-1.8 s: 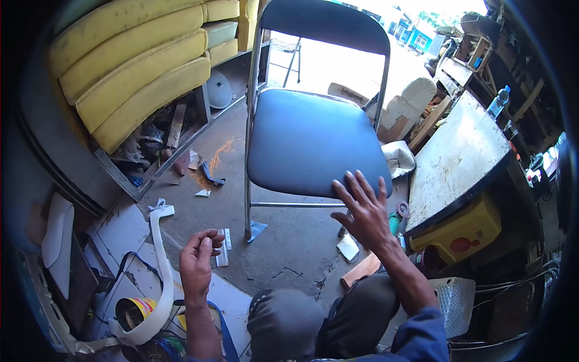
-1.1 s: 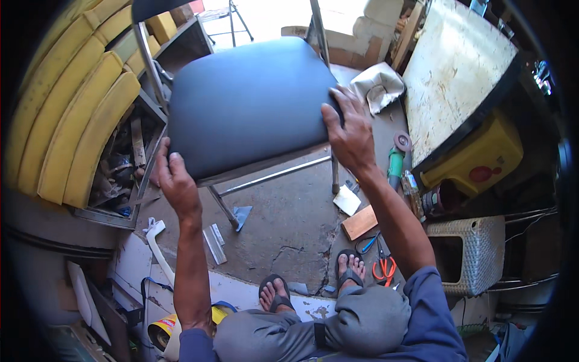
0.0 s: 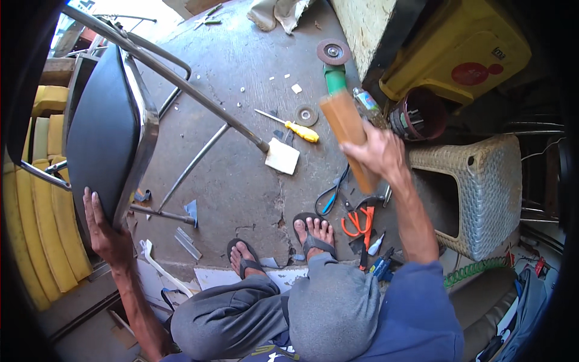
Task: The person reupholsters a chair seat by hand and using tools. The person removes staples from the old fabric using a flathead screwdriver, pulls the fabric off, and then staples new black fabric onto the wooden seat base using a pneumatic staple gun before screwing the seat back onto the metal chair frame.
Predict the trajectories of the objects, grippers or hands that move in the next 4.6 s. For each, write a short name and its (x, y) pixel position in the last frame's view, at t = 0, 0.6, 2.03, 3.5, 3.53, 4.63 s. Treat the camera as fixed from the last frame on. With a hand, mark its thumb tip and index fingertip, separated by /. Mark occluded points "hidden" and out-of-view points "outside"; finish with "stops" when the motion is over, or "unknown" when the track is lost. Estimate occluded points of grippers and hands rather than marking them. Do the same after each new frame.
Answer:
metal folding chair with black padded seat: (116, 136) (103, 139) (49, 240) (166, 206) stops
orange-brown wooden block: (349, 138) (376, 164) stops
left hand: (110, 213)/(93, 193) (82, 246)/(59, 197) unknown
right hand: (346, 146)/(363, 125) (255, 141)/(270, 103) (51, 151)/(69, 153) (158, 153)/(164, 141) (160, 151)/(167, 139) (167, 149)/(177, 143)

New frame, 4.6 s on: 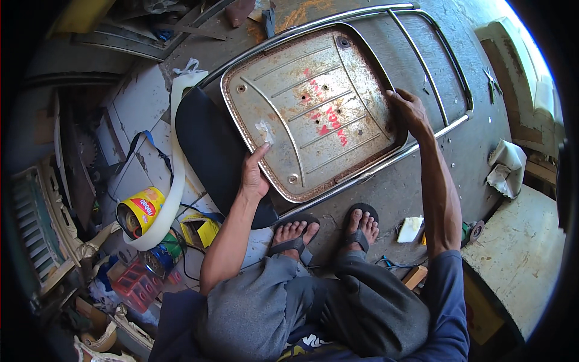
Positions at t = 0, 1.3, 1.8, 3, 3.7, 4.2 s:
left hand: (264, 144)/(271, 137) (279, 168)/(283, 156) (283, 171)/(288, 161) (274, 164)/(277, 160) (288, 162)/(293, 162) (291, 162)/(297, 162)
right hand: (389, 93)/(388, 93) (389, 94)/(390, 92) (389, 95)/(389, 92) (435, 152)/(437, 149) (306, 183)/(301, 176) (307, 176)/(301, 168)

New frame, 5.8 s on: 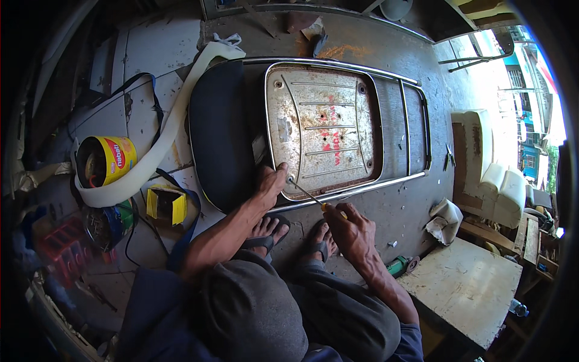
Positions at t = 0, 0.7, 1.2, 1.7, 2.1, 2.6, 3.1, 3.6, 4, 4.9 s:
yellow-handled screwdriver: (321, 205) (319, 191) (313, 188) (315, 188) (310, 191) (311, 191) (310, 192) (315, 200) (312, 191) (318, 196)
left hand: (284, 164)/(283, 168) (291, 162)/(293, 167) (291, 164)/(292, 173) (291, 159)/(294, 177) (291, 164)/(293, 177) (290, 165)/(300, 166) (290, 172)/(291, 171) (286, 179)/(282, 175) (288, 173)/(285, 167) (290, 172)/(289, 166)
right hand: (333, 220)/(328, 208) (322, 195)/(325, 189) (319, 193)/(323, 183) (317, 188)/(320, 180) (317, 212)/(323, 206) (318, 198)/(316, 192) (319, 211)/(316, 196) (317, 215)/(318, 202) (315, 205)/(318, 191) (323, 218)/(325, 209)

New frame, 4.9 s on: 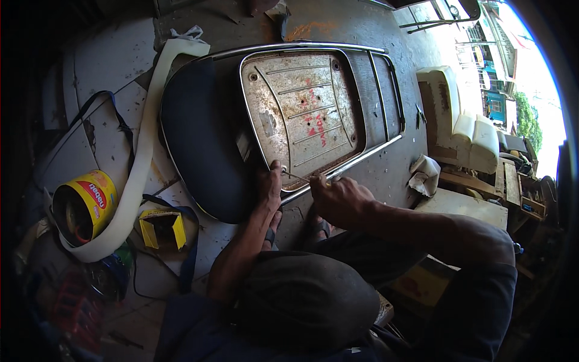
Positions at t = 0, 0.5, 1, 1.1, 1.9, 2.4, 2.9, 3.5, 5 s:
yellow-handled screwdriver: (312, 182) (310, 183) (306, 184) (301, 181) (310, 187) (310, 190) (303, 193) (302, 188) (307, 186)
left hand: (275, 162)/(271, 155) (271, 160)/(269, 154) (272, 163)/(274, 161) (268, 164)/(269, 159) (232, 86)/(227, 82) (239, 87)/(243, 85) (242, 87)/(244, 86) (273, 174)/(265, 168) (270, 163)/(267, 163)
right hand: (323, 203)/(323, 194) (316, 190)/(320, 191) (313, 188)/(309, 186) (309, 190)/(305, 187) (317, 200)/(311, 186) (323, 212)/(314, 189) (312, 212)/(313, 190) (310, 203)/(317, 198) (311, 202)/(310, 198)

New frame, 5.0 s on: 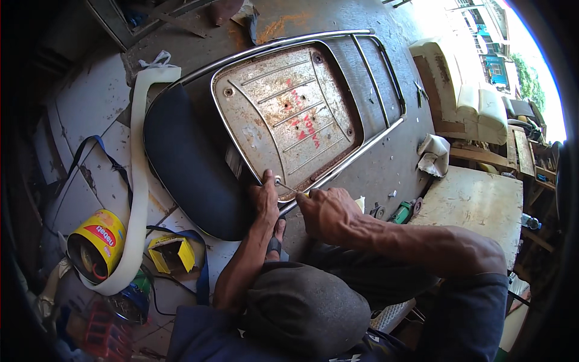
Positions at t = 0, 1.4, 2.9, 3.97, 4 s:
metal folding chair with black padded seat: (288, 118) (275, 115) (292, 128) stops
yellow-handled screwdriver: (302, 195) (413, 165) (243, 93) (234, 90) (236, 90)
left hand: (268, 171)/(265, 170) (195, 90)/(200, 92) (214, 100)/(213, 108) (218, 101)/(219, 103) (219, 100)/(220, 102)
right hand: (308, 211)/(307, 206) (402, 162)/(401, 161) (243, 105)/(246, 100) (233, 98)/(237, 92) (232, 98)/(237, 92)

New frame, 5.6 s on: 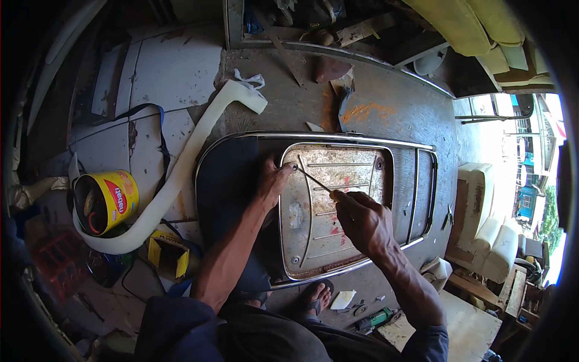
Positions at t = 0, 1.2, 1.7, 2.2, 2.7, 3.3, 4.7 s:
yellow-handled screwdriver: (331, 192) (312, 169) (323, 175) (323, 178) (328, 179) (323, 174) (391, 182)
right hand: (341, 208)/(338, 193) (318, 182)/(319, 175) (328, 185)/(335, 179) (337, 199)/(337, 190) (338, 186)/(342, 183) (331, 181)/(333, 176) (395, 203)/(394, 185)

